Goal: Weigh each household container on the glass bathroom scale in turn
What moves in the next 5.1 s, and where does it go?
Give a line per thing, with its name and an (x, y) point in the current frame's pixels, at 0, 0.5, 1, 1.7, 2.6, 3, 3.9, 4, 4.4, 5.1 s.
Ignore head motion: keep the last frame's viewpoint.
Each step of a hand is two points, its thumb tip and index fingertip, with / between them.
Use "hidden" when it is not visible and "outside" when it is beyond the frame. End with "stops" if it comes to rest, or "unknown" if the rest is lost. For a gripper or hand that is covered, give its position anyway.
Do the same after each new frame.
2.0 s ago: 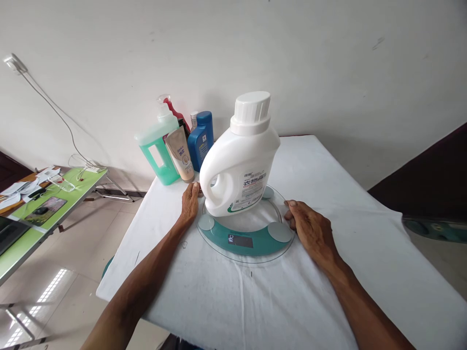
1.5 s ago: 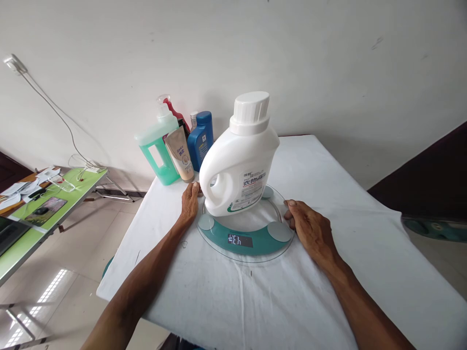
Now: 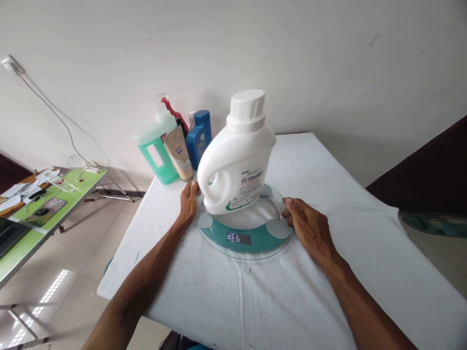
white detergent jug: (236, 162) (236, 162) (223, 161) (203, 159) (152, 176) stops
blue plastic bottle: (198, 140) (198, 140) (198, 140) (198, 140) (198, 140) (198, 140) (207, 140) (207, 140) (215, 140) (238, 176)

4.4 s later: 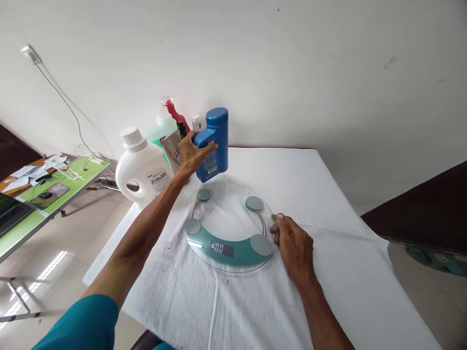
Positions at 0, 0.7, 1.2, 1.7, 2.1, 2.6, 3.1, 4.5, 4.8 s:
blue plastic bottle: (212, 148) (227, 187) stops
left hand: (216, 145)/(205, 138) (233, 189)/(220, 173) (189, 182)/(201, 186) (187, 186)/(199, 189) (187, 186)/(199, 190) (188, 186)/(199, 190) (189, 186)/(199, 190) (190, 189)/(195, 185) (228, 195)/(210, 174)

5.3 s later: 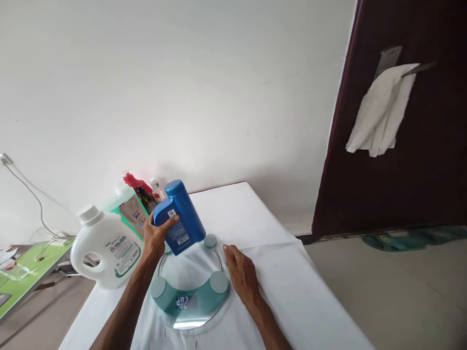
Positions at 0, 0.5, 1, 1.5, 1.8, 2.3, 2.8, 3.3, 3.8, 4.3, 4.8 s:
white detergent jug: (107, 250) (107, 250) (107, 250) (107, 250) (107, 250) (107, 245) (82, 243) (144, 235) (165, 231) (168, 229) (168, 229)
blue plastic bottle: (179, 220) (219, 178) (224, 176) (214, 180) stops
left hand: (180, 215)/(168, 209) (224, 174)/(213, 174) (227, 177)/(218, 176) (216, 197)/(209, 192) (156, 230)/(151, 226) (96, 242)/(92, 253) (66, 246)/(55, 266) (119, 235)/(111, 258) (148, 228)/(138, 244) unknown
right hand: (226, 247)/(227, 262) (228, 251)/(224, 259) (230, 255)/(229, 259) unknown

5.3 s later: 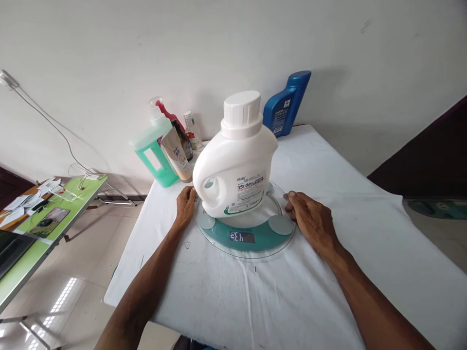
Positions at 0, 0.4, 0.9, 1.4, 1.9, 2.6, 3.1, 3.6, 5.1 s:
white detergent jug: (235, 164) (235, 164) (235, 164) (235, 164) (235, 164) (235, 164) (235, 164) (235, 171) (254, 108)
left hand: (196, 187)/(197, 194) (196, 188)/(197, 194) (196, 189)/(198, 193) (198, 190)/(197, 195) (198, 191)/(198, 193) (198, 191)/(198, 193) (197, 187)/(197, 192) (192, 170)/(204, 177) (248, 93)/(240, 111)

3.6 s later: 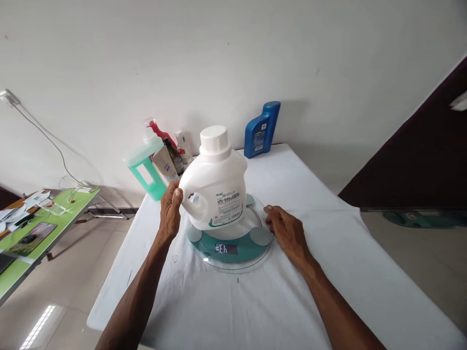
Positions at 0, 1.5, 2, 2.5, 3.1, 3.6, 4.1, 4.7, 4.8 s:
white detergent jug: (215, 187) (236, 130) (230, 130) stops
beige tube: (165, 165) (165, 165) (165, 165) (168, 172) (158, 169) (211, 183) (219, 187) stops
left hand: (178, 186)/(190, 192) (230, 118)/(225, 132) (221, 141)/(215, 144) (176, 179)/(159, 174) (173, 168)/(166, 171) (230, 191)/(222, 189) (226, 198)/(217, 192) (176, 194)/(187, 198) (178, 194)/(188, 198)

